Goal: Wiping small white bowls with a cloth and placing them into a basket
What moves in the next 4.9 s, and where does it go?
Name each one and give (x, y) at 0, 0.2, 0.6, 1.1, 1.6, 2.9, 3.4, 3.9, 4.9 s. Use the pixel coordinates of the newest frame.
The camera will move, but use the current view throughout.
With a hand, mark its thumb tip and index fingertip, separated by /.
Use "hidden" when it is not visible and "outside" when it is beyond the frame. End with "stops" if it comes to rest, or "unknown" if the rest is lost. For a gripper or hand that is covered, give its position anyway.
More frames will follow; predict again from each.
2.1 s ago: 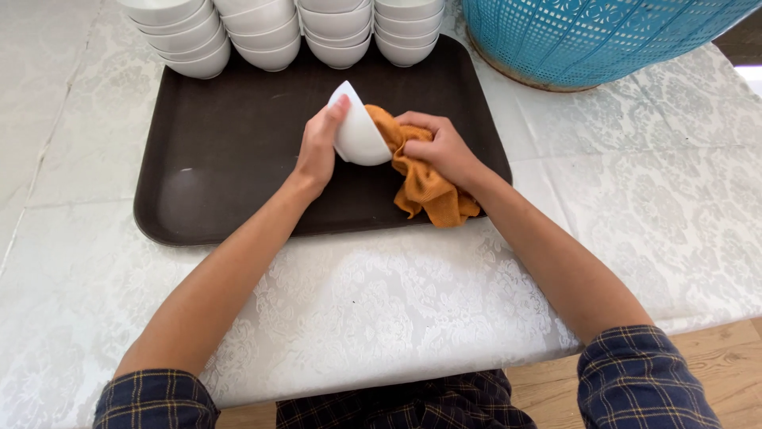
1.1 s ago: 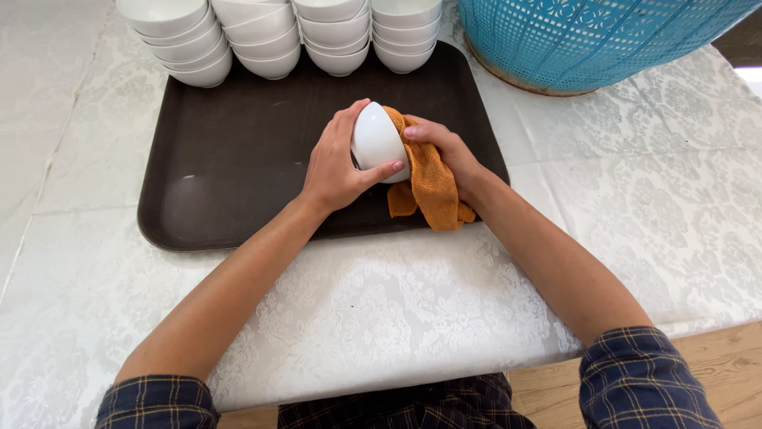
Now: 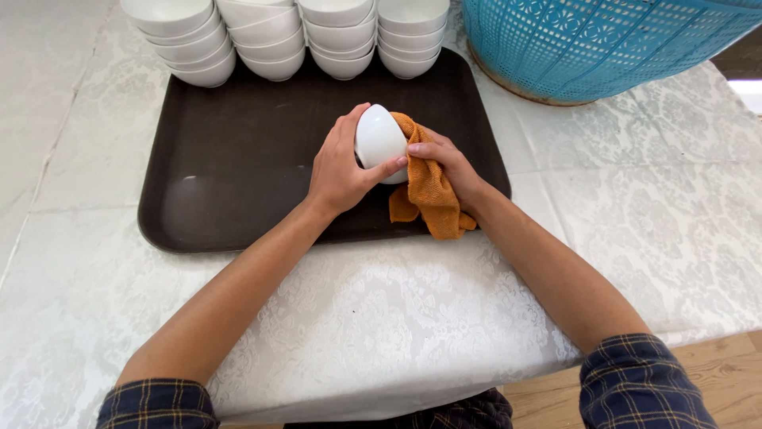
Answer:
small white bowl: (381, 143) (384, 143) (371, 135) (370, 140) (354, 142) (359, 103) (402, 136) (360, 92) (383, 133)
orange cloth: (430, 187) (432, 186) (423, 180) (422, 151) (373, 143) (396, 171) (438, 164) (407, 175) (433, 180)
left hand: (407, 165)/(369, 105) (408, 164)/(369, 104) (399, 141)/(356, 104) (382, 132)/(348, 131) (347, 117)/(362, 123) (358, 126)/(355, 127) (402, 184)/(403, 171) (368, 141)/(363, 126) (417, 176)/(345, 90)
right hand: (408, 149)/(389, 132) (407, 149)/(388, 129) (392, 160)/(388, 130) (400, 125)/(413, 100) (380, 166)/(369, 135) (379, 158)/(381, 129) (428, 112)/(418, 106) (395, 138)/(385, 129) (402, 127)/(411, 119)

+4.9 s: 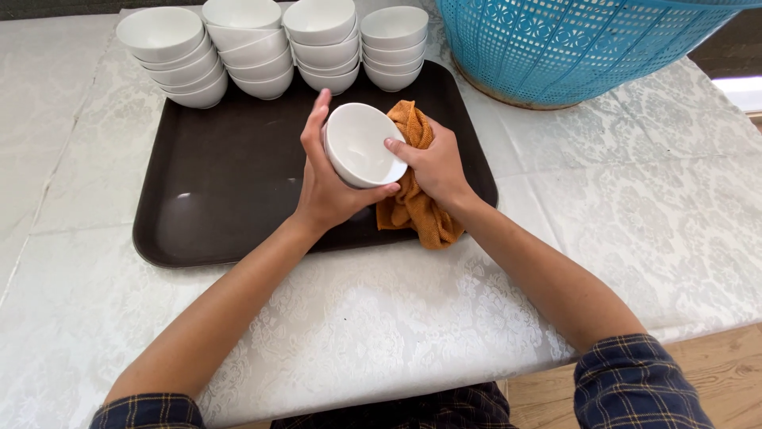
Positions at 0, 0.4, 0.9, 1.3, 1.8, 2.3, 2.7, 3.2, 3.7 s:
small white bowl: (364, 145) (356, 157) (369, 170) (365, 163) (381, 169) (366, 149) (377, 129) outside (393, 6)
orange cloth: (417, 188) (409, 178) (420, 211) (397, 199) (419, 162) (400, 151) (406, 195) (395, 181) (402, 181)
left hand: (399, 185)/(324, 107) (371, 167)/(338, 113) (399, 211)/(365, 125) (380, 187)/(365, 120) (397, 184)/(363, 159) (364, 148)/(361, 144) (391, 166)/(384, 145) (412, 14)/(414, 0) (399, 37)/(402, 24)
right hand: (383, 139)/(392, 131) (389, 144)/(384, 133) (381, 185)/(387, 193) (355, 159)/(368, 130) (402, 109)/(404, 110) (389, 128)/(388, 115) (401, 136)/(385, 151) (382, 148)/(377, 149) (388, 141)/(386, 144)

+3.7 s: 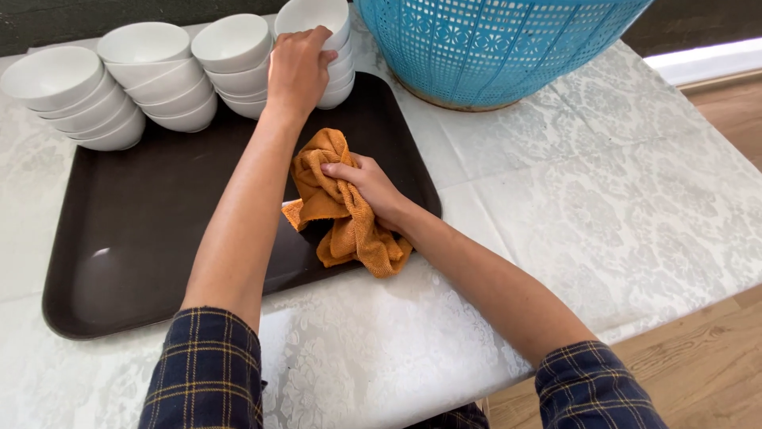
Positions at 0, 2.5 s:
small white bowl: (313, 23) (332, 41)
orange cloth: (345, 205) (644, 43)
left hand: (328, 53)/(328, 39) outside
right hand: (323, 166)/(323, 169) outside

